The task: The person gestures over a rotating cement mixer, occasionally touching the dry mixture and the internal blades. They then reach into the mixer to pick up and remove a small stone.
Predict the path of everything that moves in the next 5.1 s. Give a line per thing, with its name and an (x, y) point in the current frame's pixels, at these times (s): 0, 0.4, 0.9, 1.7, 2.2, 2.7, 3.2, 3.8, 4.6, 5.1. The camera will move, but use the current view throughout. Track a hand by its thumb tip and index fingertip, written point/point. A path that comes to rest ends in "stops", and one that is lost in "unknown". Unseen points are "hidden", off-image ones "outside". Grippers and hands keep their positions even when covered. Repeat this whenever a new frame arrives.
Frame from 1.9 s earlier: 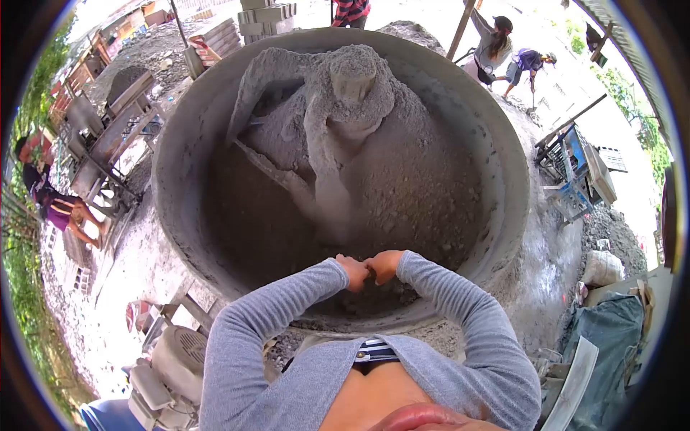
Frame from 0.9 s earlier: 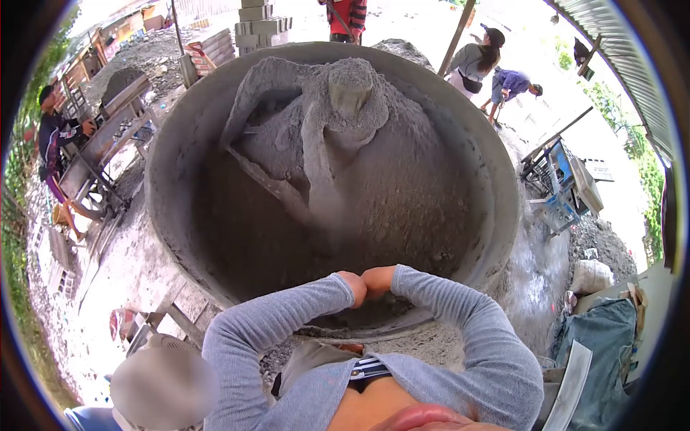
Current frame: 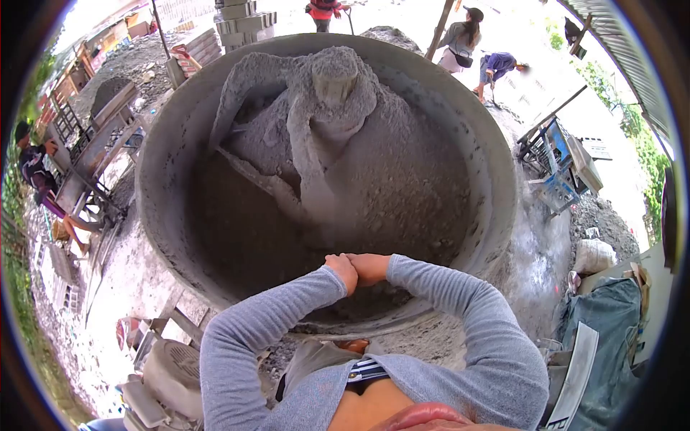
left hand: (347, 283)/(342, 271) (346, 290)/(343, 283) (349, 295)/(346, 290) (346, 290)/(342, 287) (345, 286)/(341, 283) (354, 289)/(343, 283) (331, 268)/(328, 256) (320, 284)/(316, 277) (352, 311)/(348, 302) (339, 289)/(335, 284)
right hand: (348, 284)/(340, 271) (351, 289)/(351, 283) (352, 290)/(355, 285) (350, 287)/(353, 285) (347, 288)/(347, 284) (351, 290)/(353, 286) (352, 305)/(352, 293) (355, 274)/(369, 272) (361, 272)/(378, 267) (363, 278)/(377, 270)

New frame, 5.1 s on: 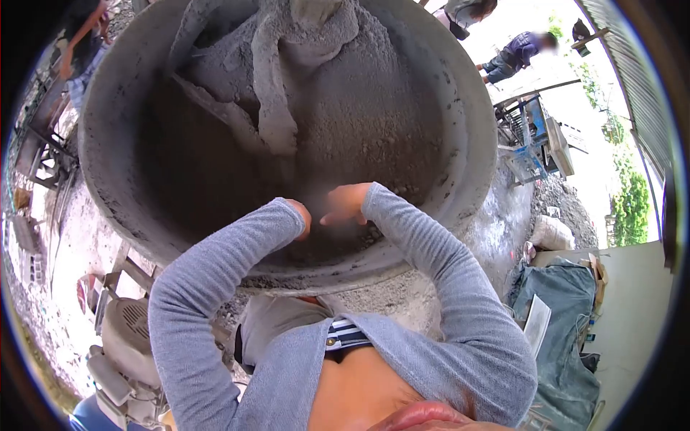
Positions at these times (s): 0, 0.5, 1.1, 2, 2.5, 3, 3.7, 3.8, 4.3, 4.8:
left hand: (297, 232)/(292, 226) (306, 229)/(307, 216) (308, 230)/(309, 219) (308, 229)/(303, 221) (307, 225)/(305, 220) (310, 224)/(306, 221) (311, 228)/(313, 224) (312, 229)/(313, 224) (299, 214)/(300, 207) (301, 239)/(322, 194)
right hand: (325, 221)/(340, 213) (327, 223)/(340, 209) (319, 238)/(324, 227) (309, 233)/(311, 225) (306, 227)/(313, 223) (308, 228)/(320, 229) (311, 230)/(323, 227) (310, 232)/(323, 227) (305, 226)/(318, 223) (317, 203)/(322, 157)

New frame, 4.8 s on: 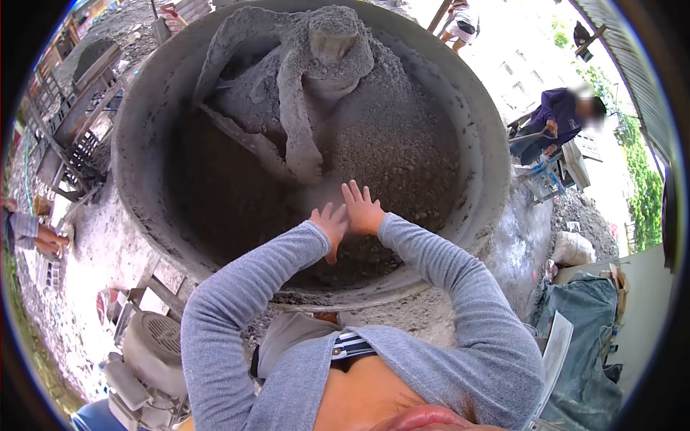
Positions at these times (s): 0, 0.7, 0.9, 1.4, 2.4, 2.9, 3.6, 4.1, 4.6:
left hand: (328, 262)/(347, 219) (322, 252)/(340, 214) (297, 228)/(299, 192) (314, 243)/(310, 230) (304, 222)/(311, 200) (309, 230)/(322, 204) (294, 212)/(295, 195) (236, 155)/(237, 147) (186, 154)/(192, 153)
right hand: (343, 228)/(346, 186) (341, 231)/(346, 186) (330, 242)/(332, 192) (359, 246)/(342, 226) (357, 221)/(359, 202) (357, 220)/(366, 185) (354, 220)/(363, 206) (363, 218)/(367, 208) (270, 171)/(275, 171)

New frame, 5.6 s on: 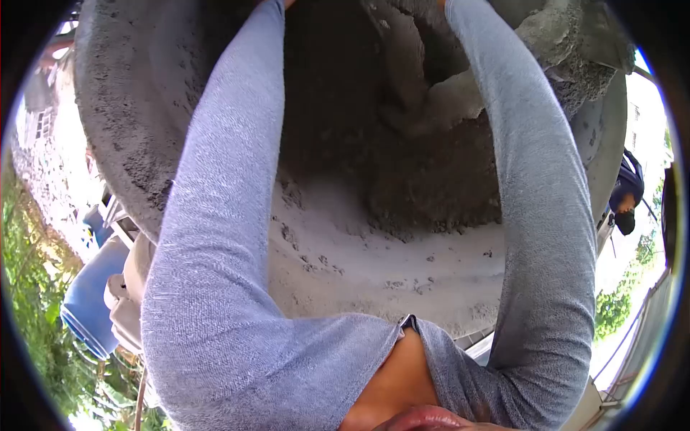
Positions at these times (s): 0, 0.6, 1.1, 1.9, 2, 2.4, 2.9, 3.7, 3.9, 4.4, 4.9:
large round gray stone: (427, 112) (394, 257) (444, 325) (483, 319) (490, 318) (557, 283) hidden hidden hidden hidden hidden
small dark gray stone: hidden outside (409, 317) hidden hidden hidden hidden hidden hidden hidden hidden
left hand: outside outside (445, 330)/(425, 314) (471, 348)/(484, 333) (443, 381)/(467, 377) (368, 341)/(380, 323) (359, 301)/(363, 282) (368, 331)/(383, 322) (429, 395)/(463, 396) outside outside
right hand: outside (397, 270)/(397, 231) (440, 332)/(451, 312) (499, 328)/(495, 311) (502, 312)/(493, 302) (558, 289)/(558, 274) unknown

